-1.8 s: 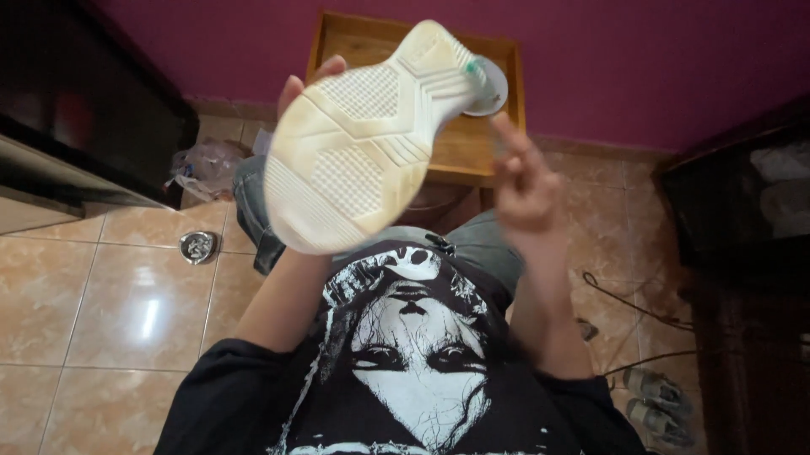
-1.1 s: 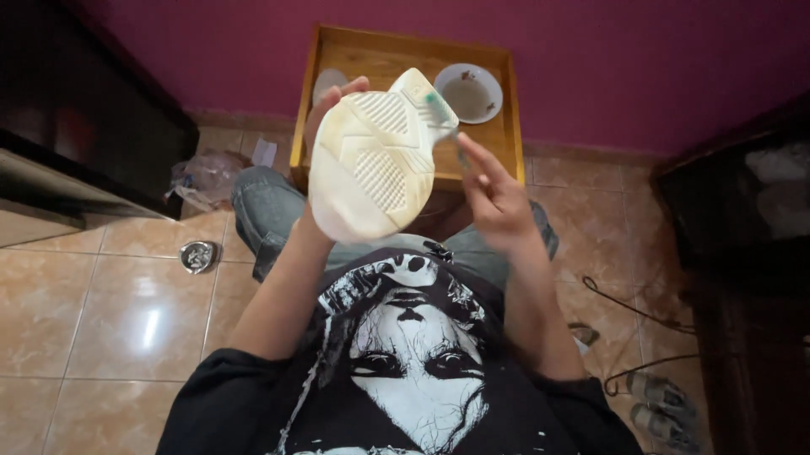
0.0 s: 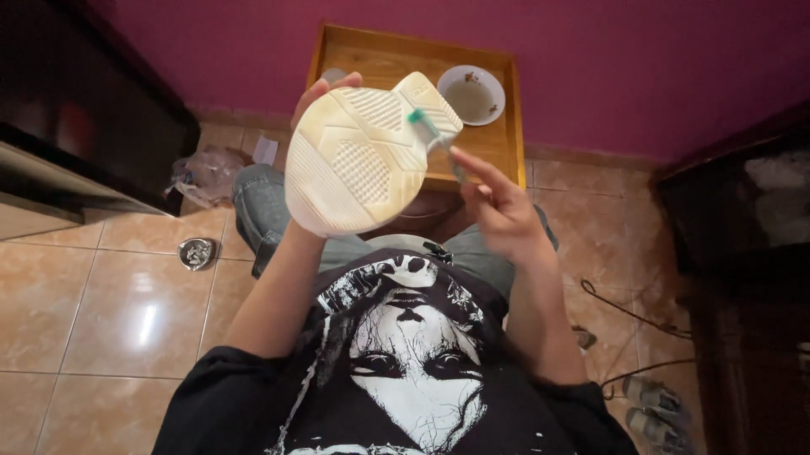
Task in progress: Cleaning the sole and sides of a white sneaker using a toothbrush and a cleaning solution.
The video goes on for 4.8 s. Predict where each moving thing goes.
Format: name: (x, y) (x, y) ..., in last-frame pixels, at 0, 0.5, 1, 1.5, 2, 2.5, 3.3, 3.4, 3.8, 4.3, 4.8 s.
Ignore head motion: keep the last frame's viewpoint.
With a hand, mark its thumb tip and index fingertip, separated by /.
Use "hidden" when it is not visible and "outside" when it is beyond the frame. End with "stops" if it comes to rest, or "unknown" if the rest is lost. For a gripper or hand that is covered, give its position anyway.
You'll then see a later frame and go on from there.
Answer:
white knit sneaker: (367, 152) (388, 167) (387, 163) (390, 156) (364, 143) (364, 139) (376, 150) (373, 147) (339, 141) (320, 142) (347, 142)
green and clear toothbrush: (443, 147) (459, 137) (446, 146) (444, 149) (423, 158) (424, 151) (427, 150) (420, 154) (453, 149) (449, 130) (423, 143)
left hand: (383, 175)/(337, 100) (407, 205)/(354, 111) (416, 219)/(359, 98) (416, 208)/(363, 94) (393, 185)/(339, 101) (387, 170)/(336, 100) (388, 181)/(347, 116) (386, 179)/(345, 116) (372, 168)/(332, 109) (353, 174)/(315, 121) (370, 175)/(337, 128)
right hand: (467, 188)/(455, 151) (471, 186)/(467, 143) (459, 185)/(451, 148) (455, 181)/(445, 148) (443, 198)/(432, 166) (449, 187)/(435, 158) (434, 189)/(425, 157) (431, 196)/(421, 158) (464, 176)/(457, 147) (457, 189)/(449, 137) (436, 193)/(429, 151)

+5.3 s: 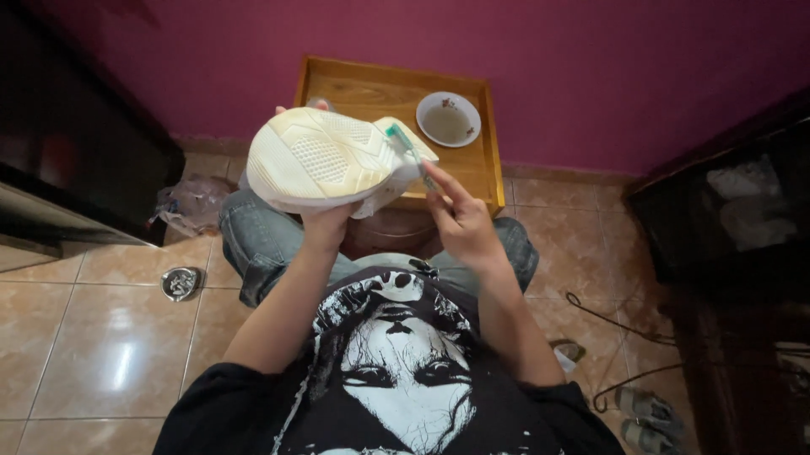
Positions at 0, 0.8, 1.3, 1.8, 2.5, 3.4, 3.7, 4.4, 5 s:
white knit sneaker: (337, 161) (440, 126) (531, 142) (592, 181) (682, 267) (797, 388) outside (764, 363) (783, 363)
green and clear toothbrush: (416, 159) (521, 143) (618, 179) (667, 229) (775, 345) outside outside outside outside
left hand: (357, 195)/(329, 156) (453, 170)/(437, 127) (533, 180)/(529, 136) (592, 221)/(592, 177) (675, 308)/(679, 278) (787, 436)/outside (805, 449)/outside (742, 408)/(772, 367) (782, 410)/outside
right hand: (433, 197)/(423, 165) (526, 183)/(525, 152) (620, 215)/(627, 180) (661, 266)/(673, 230) (753, 380)/(782, 345) outside outside outside outside

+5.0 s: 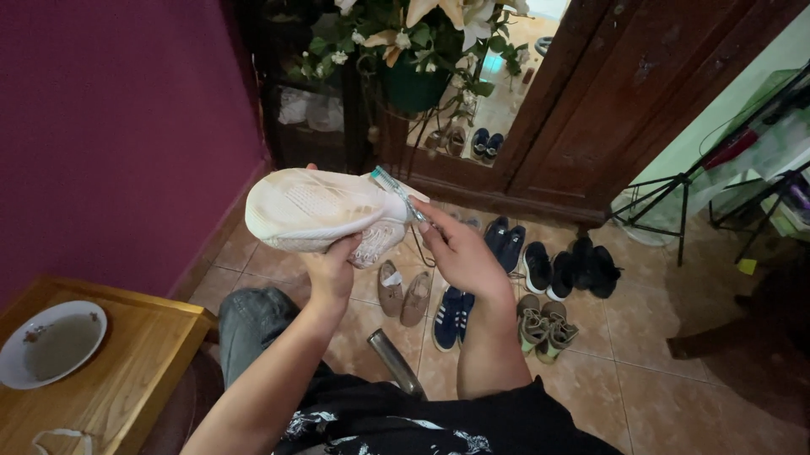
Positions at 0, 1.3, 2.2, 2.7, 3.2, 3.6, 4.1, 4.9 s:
white knit sneaker: (330, 214) (211, 243) (2, 365) outside outside outside outside outside
green and clear toothbrush: (406, 201) (281, 205) (121, 268) (45, 326) outside outside outside outside
left hand: (361, 227)/(327, 191) (251, 249)/(215, 232) (69, 326)/outside (88, 402)/(23, 434) outside outside outside outside
right hand: (428, 229)/(412, 203) (308, 223)/(286, 201) (165, 284)/(124, 269) (99, 334)/(52, 321) (55, 370)/outside (39, 371)/outside (24, 379)/outside outside

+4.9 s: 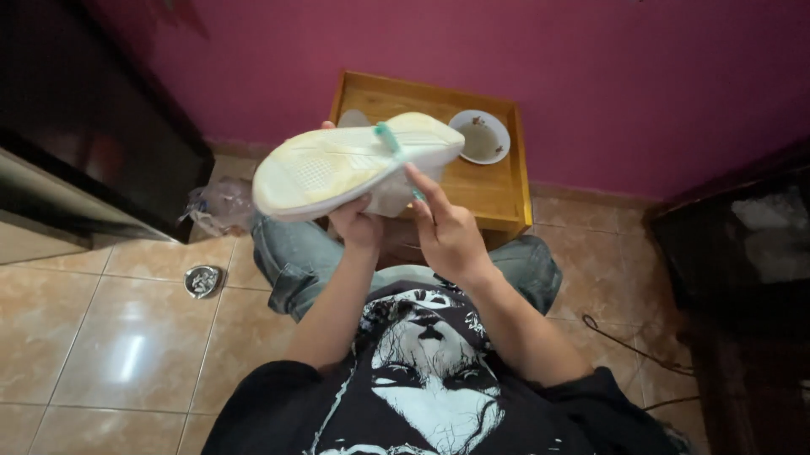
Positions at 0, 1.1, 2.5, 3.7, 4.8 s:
white knit sneaker: (357, 167) (367, 159) (447, 142) (441, 143) (442, 147)
green and clear toothbrush: (404, 164) (508, 152) (594, 165) (553, 173) (562, 174)
left hand: (374, 186)/(334, 155) (346, 159)/(324, 141) (362, 156)/(338, 138) (403, 156)/(358, 133) (403, 182)/(383, 138)
right hand: (419, 206)/(408, 169) (507, 184)/(505, 167) (563, 176)/(579, 146) (531, 175)/(540, 163) (540, 181)/(534, 165)

